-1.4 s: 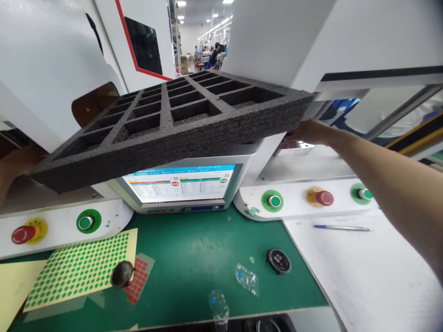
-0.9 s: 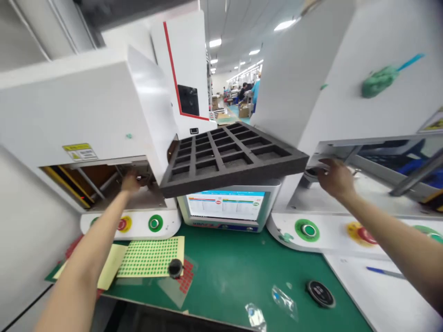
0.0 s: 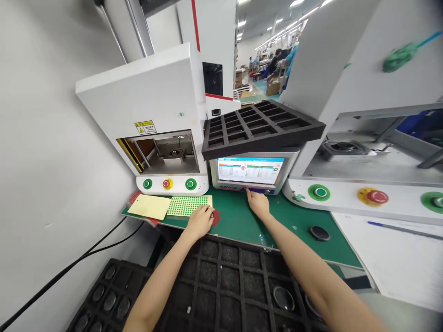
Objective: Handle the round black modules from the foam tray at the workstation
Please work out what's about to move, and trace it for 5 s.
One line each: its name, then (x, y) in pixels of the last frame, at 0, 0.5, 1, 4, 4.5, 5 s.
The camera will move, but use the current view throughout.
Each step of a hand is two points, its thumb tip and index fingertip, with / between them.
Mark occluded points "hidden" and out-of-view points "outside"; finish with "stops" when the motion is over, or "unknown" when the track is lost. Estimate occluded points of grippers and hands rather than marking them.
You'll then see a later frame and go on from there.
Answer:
round black watch module: (211, 214) (217, 222) outside hidden hidden hidden
left hand: (213, 219)/(215, 214) (220, 229)/(224, 224) outside (226, 129)/(220, 125) (342, 250)/(335, 237) (335, 234)/(334, 240)
right hand: (243, 196)/(247, 194) (262, 270)/(270, 287) outside unknown

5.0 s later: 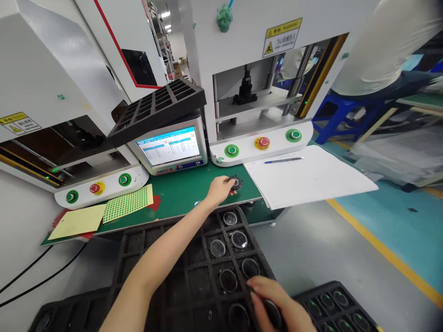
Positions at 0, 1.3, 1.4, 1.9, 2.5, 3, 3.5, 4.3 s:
round black watch module: (235, 184) (199, 323) (199, 320) (181, 276) (215, 222) (202, 231) (197, 234) (192, 238)
clear film with blue tab: (200, 209) (200, 209) (200, 209) (200, 209) (200, 209) (200, 209) (200, 219) (201, 237)
left hand: (236, 182)/(237, 187) (204, 330)/(215, 314) (203, 328)/(214, 312) (185, 282)/(189, 280) (215, 227)/(215, 222) (204, 227)/(198, 231) (197, 233)/(199, 231) (187, 232)/(197, 238)
right hand: (260, 289)/(254, 286) (215, 327)/(214, 322) (216, 327)/(214, 322) (229, 328)/(228, 329) (286, 266)/(303, 267) (239, 216)/(245, 209) (191, 194)/(193, 189) (195, 241)/(207, 225)

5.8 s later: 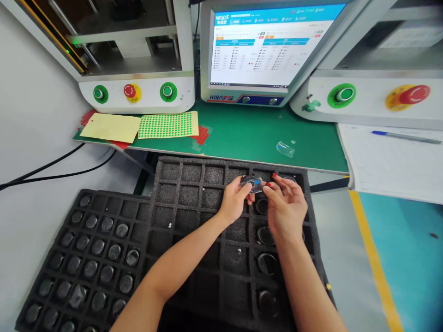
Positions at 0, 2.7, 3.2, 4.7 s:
round black watch module: hidden hidden (226, 270) (250, 282)
left hand: (257, 181)/(255, 185) (130, 226)/(126, 219) (217, 270)/(231, 247) (265, 326)/(251, 250)

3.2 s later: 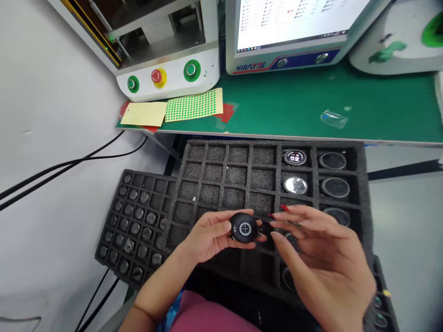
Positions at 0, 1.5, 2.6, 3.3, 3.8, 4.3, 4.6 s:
round black watch module: (244, 228) (266, 236) (261, 243) (274, 246) (279, 246) (280, 248) (276, 239)
left hand: (234, 225)/(250, 211) (277, 267)/(268, 206) (274, 299)/(280, 220) (288, 300)/(281, 214) (292, 296)/(299, 221) (291, 292)/(300, 221) (284, 281)/(290, 211)
right hand: (274, 234)/(301, 227) (284, 231)/(288, 216) (284, 236)/(337, 230) (296, 247)/(325, 231) (293, 249)/(310, 216) (284, 246)/(298, 217) (287, 234)/(286, 200)

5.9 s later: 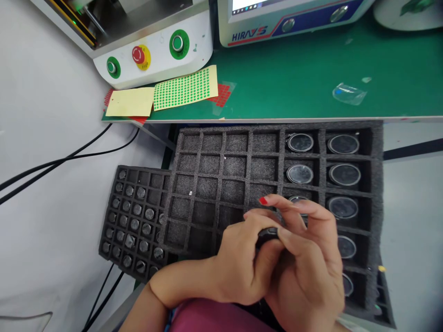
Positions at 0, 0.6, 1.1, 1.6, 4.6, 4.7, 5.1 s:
round black watch module: (269, 236) (269, 239) (262, 246) (260, 250) (261, 94) stops
round black watch module: hidden hidden hidden hidden (150, 185) (168, 205) (233, 223)
clear film with blue tab: hidden hidden hidden hidden (153, 183) (172, 202) (237, 225)
left hand: (284, 247)/(289, 239) (268, 227)/(274, 240) (253, 219)/(266, 244) (260, 227)/(267, 250) (137, 178)/(156, 175) (148, 207)/(177, 193) (219, 221)/(233, 208)
right hand: (276, 223)/(292, 211) (292, 223)/(279, 212) unknown

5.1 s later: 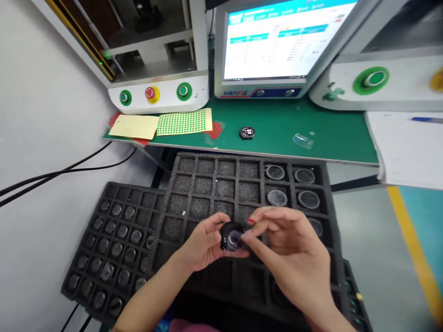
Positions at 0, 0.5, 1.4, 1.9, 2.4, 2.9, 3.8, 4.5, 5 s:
round black watch module: (232, 237) (234, 215) (254, 231) (261, 243) (238, 241) (256, 262) (256, 252) (261, 249) (260, 246)
clear film with blue tab: (236, 238) (281, 147) stops
left hand: (220, 235)/(230, 224) (228, 210)/(232, 207) (245, 228)/(242, 221) (265, 267)/(262, 221) (246, 267)/(245, 220) (264, 301)/(265, 237) (269, 294)/(264, 225) (268, 284)/(273, 226) (265, 284)/(266, 226)
right hand: (248, 237)/(266, 222) (276, 135)/(289, 124) (262, 229)/(276, 192) (269, 235)/(256, 207) (259, 231)/(266, 223) (270, 239)/(297, 233) (277, 250)/(297, 236) (269, 246)/(279, 233) (269, 241)/(269, 222)

